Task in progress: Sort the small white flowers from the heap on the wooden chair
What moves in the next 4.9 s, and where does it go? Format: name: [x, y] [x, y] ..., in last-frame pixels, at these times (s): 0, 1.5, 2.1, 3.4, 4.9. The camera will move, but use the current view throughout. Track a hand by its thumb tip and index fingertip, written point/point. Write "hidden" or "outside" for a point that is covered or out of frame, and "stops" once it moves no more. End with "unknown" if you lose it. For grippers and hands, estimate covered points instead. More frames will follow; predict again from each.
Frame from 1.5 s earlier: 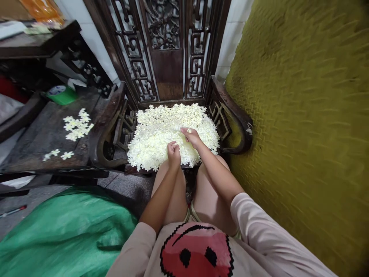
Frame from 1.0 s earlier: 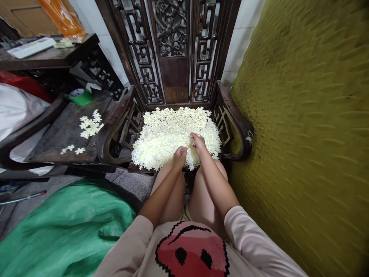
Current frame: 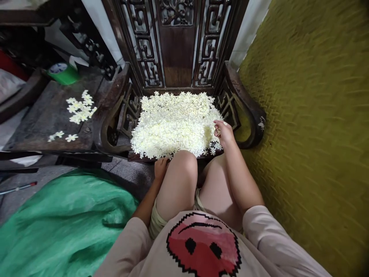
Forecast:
small bunch of white flowers: [217, 130] [225, 131] [221, 132] [221, 132] [195, 165]
left hand: [169, 163]/[169, 159] [165, 157]/[162, 162] [164, 153]/[162, 157] [155, 163]/[152, 159] [189, 181]/[188, 180]
right hand: [215, 120]/[216, 123] [219, 122]/[220, 126] [214, 125]/[214, 127] [214, 124]/[215, 127] [194, 160]/[193, 161]

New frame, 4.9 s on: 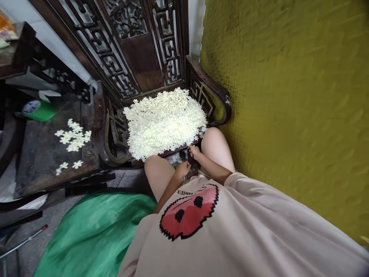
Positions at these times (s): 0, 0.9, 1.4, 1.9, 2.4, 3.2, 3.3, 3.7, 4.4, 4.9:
small bunch of white flowers: [191, 151] [188, 148] [187, 150] [187, 151] [185, 148] [172, 132] [169, 134] [165, 131] [186, 124] [197, 130]
small white flower: hidden hidden hidden hidden [184, 160] [165, 141] [163, 143] [157, 142] [181, 124] [191, 130]
left hand: [190, 166]/[190, 166] [186, 166]/[186, 167] [187, 166]/[186, 167] [187, 166]/[186, 167] [187, 158]/[186, 156] [170, 139]/[169, 136] [168, 140]/[167, 137] [163, 137]/[161, 134] [181, 127]/[180, 127] [195, 128]/[194, 125]
right hand: [189, 148]/[188, 149] [185, 145]/[186, 146] [185, 148]/[184, 149] [181, 147]/[181, 148] [182, 140]/[181, 145] [168, 117]/[171, 128] [162, 121]/[168, 128] [159, 117]/[164, 123] [189, 117]/[193, 128] [198, 122]/[192, 129]

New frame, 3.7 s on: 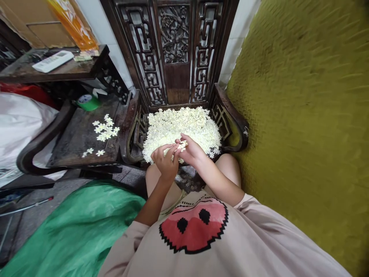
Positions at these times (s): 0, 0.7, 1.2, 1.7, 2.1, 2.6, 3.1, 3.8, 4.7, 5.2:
small bunch of white flowers: [182, 145] [202, 144] [212, 152] [221, 153] [212, 161] [212, 159] [208, 161] [211, 161] [210, 160] [209, 158]
small white flower: [173, 153] [198, 143] [206, 151] [210, 153] [201, 153] [199, 153] [196, 156] [199, 159] stops
left hand: [179, 150]/[178, 146] [197, 146]/[196, 146] [210, 150]/[209, 147] [211, 153]/[208, 153] [198, 153]/[195, 154] [199, 155]/[197, 156] [196, 155]/[191, 160] [199, 156]/[194, 163] stops
right hand: [180, 132]/[183, 138] [207, 139]/[208, 149] [214, 146]/[207, 150] [220, 146]/[217, 150] [208, 153]/[203, 152] [202, 155]/[201, 156] [199, 157]/[196, 158] [201, 160]/[200, 161] stops

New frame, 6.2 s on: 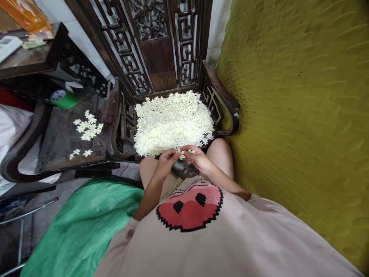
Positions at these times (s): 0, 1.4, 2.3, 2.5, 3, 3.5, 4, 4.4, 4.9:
small bunch of white flowers: [192, 152] [195, 154] [193, 155] [192, 154] [186, 153] [191, 153] [191, 153] [188, 154] [185, 167]
small white flower: [182, 155] [181, 150] [178, 153] [177, 154] [174, 153] [177, 153] [178, 151] [175, 153] [172, 167]
left hand: [180, 152]/[177, 158] [181, 153]/[180, 157] [176, 151]/[176, 158] [176, 151]/[176, 157] [171, 151]/[170, 160] [175, 155]/[175, 156] [177, 154]/[175, 156] [174, 153]/[171, 160] [169, 164]/[168, 173]
right hand: [184, 152]/[180, 151] [183, 152]/[180, 149] [180, 153]/[178, 152] [179, 154]/[178, 153] [175, 152]/[174, 153] [178, 153]/[178, 152] [179, 151]/[178, 152] [176, 153]/[177, 154] [172, 166]/[173, 165]

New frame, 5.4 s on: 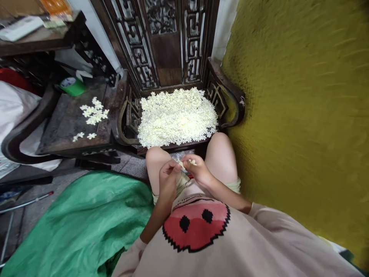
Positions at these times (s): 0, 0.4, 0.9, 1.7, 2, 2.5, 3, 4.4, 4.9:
small bunch of white flowers: [193, 162] [198, 166] [207, 170] [213, 168] [210, 166] [220, 158] [196, 162] stops
small white flower: [182, 165] [190, 170] [199, 172] [203, 172] [205, 171] [192, 166] [185, 163] [190, 161] [190, 160]
left hand: [179, 161]/[176, 166] [188, 169]/[186, 164] [195, 171]/[192, 167] [202, 169]/[198, 172] [204, 170]/[200, 173] [188, 169]/[186, 170] [184, 161]/[185, 161] [191, 162]/[190, 162] [190, 162]/[190, 162]
right hand: [182, 160]/[180, 160] [190, 166]/[188, 168] [201, 169]/[197, 174] [204, 171]/[199, 166] [209, 165]/[204, 168] [217, 153]/[217, 156] [195, 157]/[195, 159] [191, 160]/[190, 160] [191, 160]/[190, 159]

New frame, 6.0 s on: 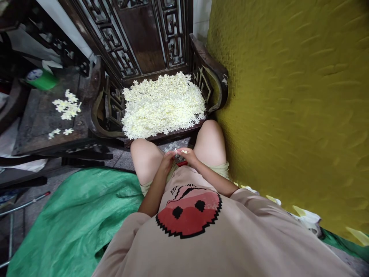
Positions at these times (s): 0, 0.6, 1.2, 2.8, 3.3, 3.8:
small bunch of white flowers: [184, 152] [186, 152] [185, 151] [181, 132] [184, 151] [185, 150]
right hand: [177, 152]/[177, 152] [178, 151]/[177, 151] [178, 151]/[177, 151] [173, 130]/[173, 131] [177, 152]/[176, 151] [178, 150]/[177, 150]

